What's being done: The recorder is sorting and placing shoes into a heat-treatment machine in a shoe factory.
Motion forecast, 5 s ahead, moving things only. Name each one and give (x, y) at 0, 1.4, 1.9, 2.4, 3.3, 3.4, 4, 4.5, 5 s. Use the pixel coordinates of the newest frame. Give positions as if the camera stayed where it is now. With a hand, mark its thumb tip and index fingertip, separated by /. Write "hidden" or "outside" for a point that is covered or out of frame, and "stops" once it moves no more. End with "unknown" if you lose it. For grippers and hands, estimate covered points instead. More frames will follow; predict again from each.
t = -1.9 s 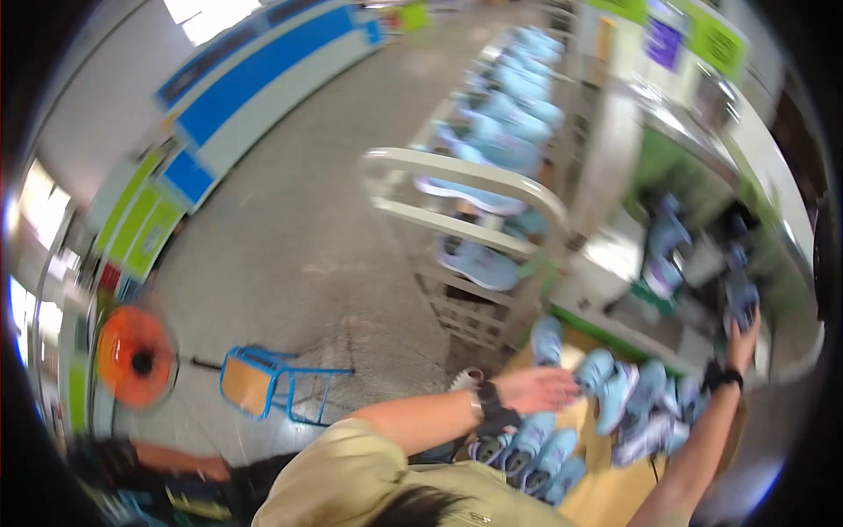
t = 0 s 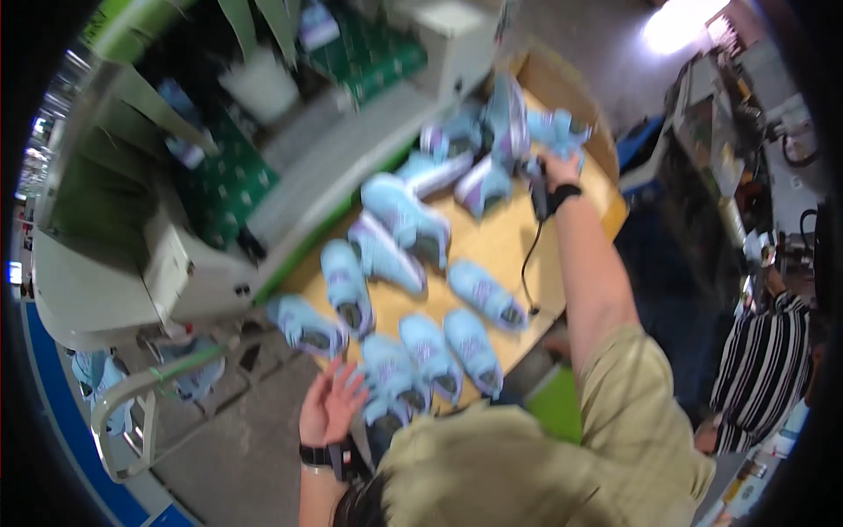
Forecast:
light blue sneaker: (551, 163) (350, 38) (343, 34) (343, 34) (343, 34) (343, 34) hidden hidden hidden
light blue sneaker: (406, 217) (406, 217) (406, 217) (406, 217) (424, 265) (412, 306) (230, 172) (217, 145) (217, 145)
light blue sneaker: hidden hidden (481, 243) (515, 256) (530, 293) (530, 293) (430, 96) (344, 30) (344, 30)
light blue sneaker: hidden hidden hidden hidden hidden hidden hidden (604, 179) (559, 265)
left hand: (323, 369)/(345, 353) (294, 282)/(313, 267) (343, 332)/(361, 319) (343, 337)/(365, 324) (367, 297)/(389, 292) (356, 302)/(400, 293) (234, 207)/(255, 189) (314, 334)/(336, 318) (331, 358)/(353, 343)
right hand: (554, 157)/(582, 151) (392, 85)/(389, 37) (497, 290)/(516, 252) (536, 275)/(542, 240) (430, 293)/(432, 241) (441, 333)/(449, 269) (445, 157)/(484, 89) (443, 300)/(433, 274) (525, 261)/(536, 235)

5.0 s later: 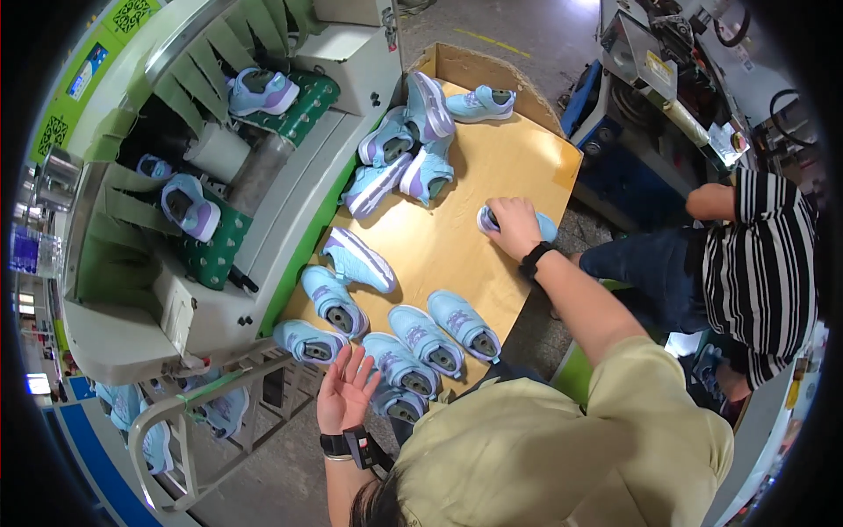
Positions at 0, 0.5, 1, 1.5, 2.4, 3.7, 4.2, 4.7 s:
light blue sneaker: (516, 221) (518, 240) (307, 291) (203, 221) (153, 177) stops
light blue sneaker: (464, 325) (464, 325) (461, 322) (307, 124) (227, 103) stops
light blue sneaker: (428, 107) (428, 107) (428, 107) (428, 107) (375, 333) (210, 250) (195, 234) (184, 199)
light blue sneaker: (358, 260) (358, 260) (358, 260) (358, 260) (358, 260) (358, 260) (394, 225) (417, 219)
light blue sneaker: hidden hidden hidden hidden (576, 161) (416, 285) (450, 298) (450, 298)
left hand: (332, 366)/(349, 348) (342, 372)/(358, 355) (302, 304)/(355, 274) (215, 253)/(240, 227) (357, 345)/(392, 317) (192, 267)/(235, 232) (219, 258)/(243, 230) (247, 287)/(269, 258)
right hand: (491, 231)/(493, 203) (512, 247)/(531, 220) (477, 360)/(468, 311) (337, 167)/(334, 105) (425, 347)/(409, 316) (417, 302)/(396, 265) (399, 186)/(404, 160) (445, 239)/(444, 199)

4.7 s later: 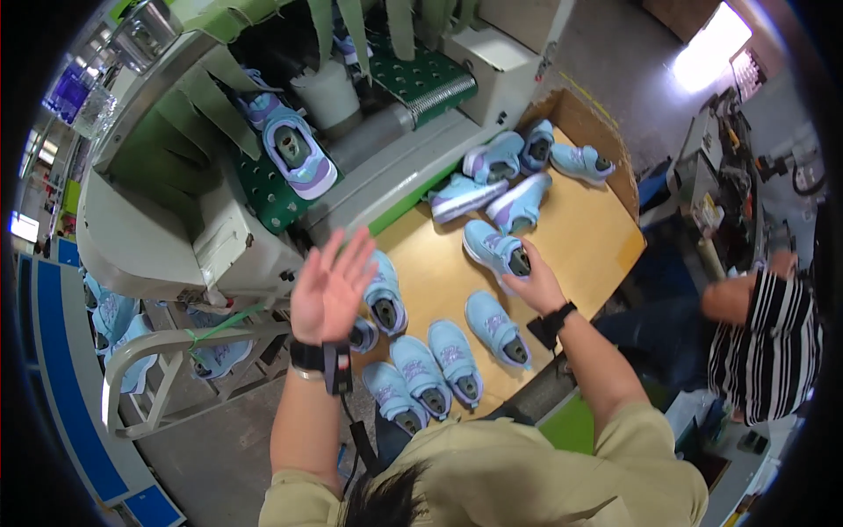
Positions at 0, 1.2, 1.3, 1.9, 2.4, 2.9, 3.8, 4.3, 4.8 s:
light blue sneaker: (495, 250) (447, 61) (447, 61) (447, 61) hidden hidden hidden hidden hidden
light blue sneaker: (497, 328) (497, 328) (497, 328) (497, 328) (471, 332) (468, 291) (537, 397) (479, 514) (460, 523)
light blue sneaker: hidden (568, 283) (568, 288) (485, 311) (501, 320) (468, 451) (415, 494) (379, 492) (402, 489)
left hand: (313, 250)/(344, 230) (353, 359)/(376, 344) (353, 360)/(376, 344) (429, 383)/(424, 343) (472, 330)/(469, 294) (488, 285)/(482, 256) (517, 383)/(532, 374) (468, 500)/(494, 488) (478, 508)/(483, 499)
right hand: (507, 277)/(520, 240) (579, 293)/(585, 283) (582, 294)/(586, 287) (484, 343)/(494, 306) (482, 337)/(514, 320) (454, 462)/(479, 457) (409, 492)/(411, 499) (377, 489)/(380, 489) (400, 486)/(402, 491)

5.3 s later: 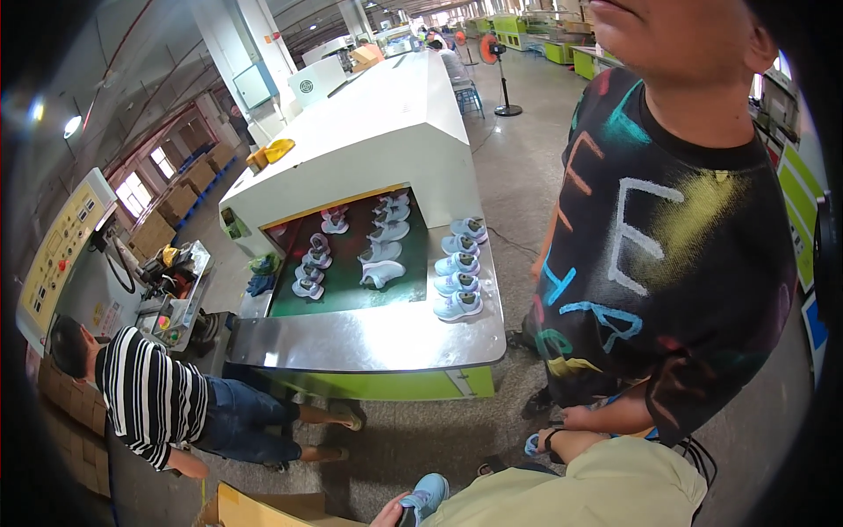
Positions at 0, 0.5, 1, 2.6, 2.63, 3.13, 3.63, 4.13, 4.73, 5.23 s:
light blue sneaker: (537, 444) (530, 444) (535, 441) (397, 475) (380, 481) hidden hidden hidden hidden hidden
left hand: (395, 506)/(406, 495) (404, 506)/(400, 491) (393, 513)/(401, 496) outside outside unknown
right hand: (534, 453)/(540, 439) (527, 453)/(535, 437) (531, 450)/(538, 435) (408, 472)/(397, 454) (390, 475)/(377, 458) unknown

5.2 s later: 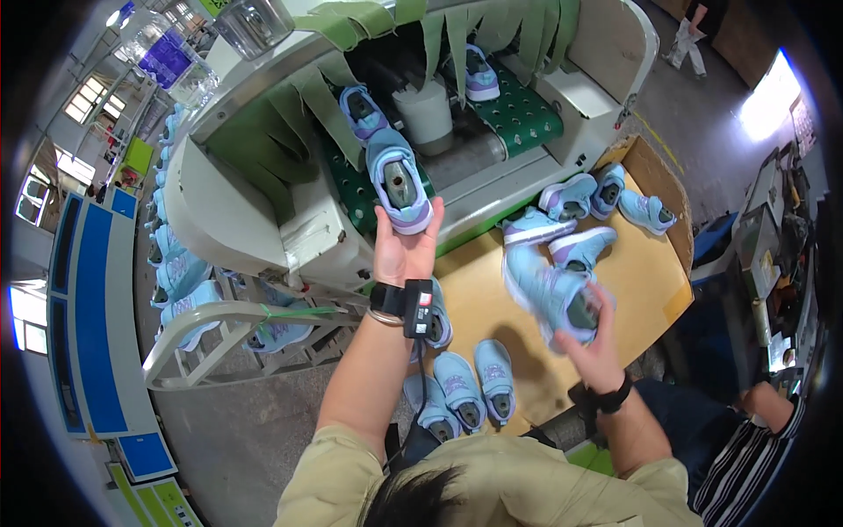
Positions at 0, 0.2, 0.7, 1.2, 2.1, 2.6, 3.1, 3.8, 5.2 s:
light blue sneaker: (396, 180) (394, 180) (368, 148) (368, 148) (368, 148) (368, 148) (368, 148) hidden hidden
light blue sneaker: (551, 292) (528, 123) (486, 101) (486, 101) (486, 101) (486, 101) (486, 101) hidden hidden
light blue sneaker: hidden (566, 303) (566, 303) (562, 334) (390, 398) (387, 419) (392, 346) (361, 163) (361, 163)
light blue sneaker: hidden hidden hidden hidden hidden hidden (535, 362) (503, 88) (466, 88)
left hand: (375, 206)/(401, 187) (372, 203)/(409, 190) (414, 274)/(436, 265) (573, 347)/(570, 325) (404, 384)/(433, 370) (405, 392)/(441, 374) (410, 334)/(460, 317) (378, 220)/(424, 213) (409, 361)/(429, 354)
right hand: (560, 335)/(590, 283) (536, 162)/(561, 116) (573, 316)/(584, 280) (617, 231)/(610, 253) (537, 321)/(537, 308) (548, 354)/(550, 321) (549, 387)/(563, 348) (518, 113)/(544, 72) (530, 323)/(529, 298)

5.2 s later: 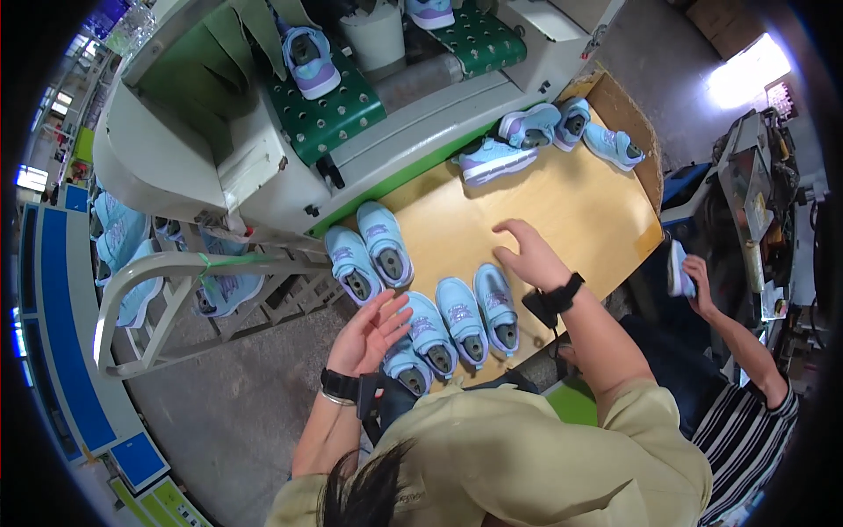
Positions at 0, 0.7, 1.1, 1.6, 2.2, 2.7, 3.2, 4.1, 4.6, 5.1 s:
light blue sneaker: (497, 161) (434, 223) (443, 230) stops
light blue sneaker: hidden (541, 187) (537, 187) (458, 215) (442, 226) hidden hidden hidden hidden hidden
light blue sneaker: (529, 125) (529, 125) (529, 125) (529, 125) (518, 161) (490, 199) (490, 199) (490, 199) (510, 59) (431, 45)
light blue sneaker: hidden hidden hidden hidden hidden hidden (550, 143) (442, 192) (312, 110) (306, 94)
left hand: (372, 304)/(392, 294) (405, 297)/(413, 282) (416, 289)/(429, 272) (413, 304)/(427, 283) (412, 313)/(424, 289) (431, 316)/(445, 295) (417, 307)/(431, 289) (394, 205)/(468, 217) (292, 128)/(354, 122) (343, 272)/(377, 264)
right hand: (500, 255)/(497, 229) (463, 237)/(445, 225) (556, 214)/(556, 176) (490, 226)/(475, 210) (529, 154)/(547, 144) (503, 275)/(498, 262) (551, 212)/(562, 185) (507, 164)/(521, 149) (531, 90)/(567, 49) (563, 114)/(591, 117)

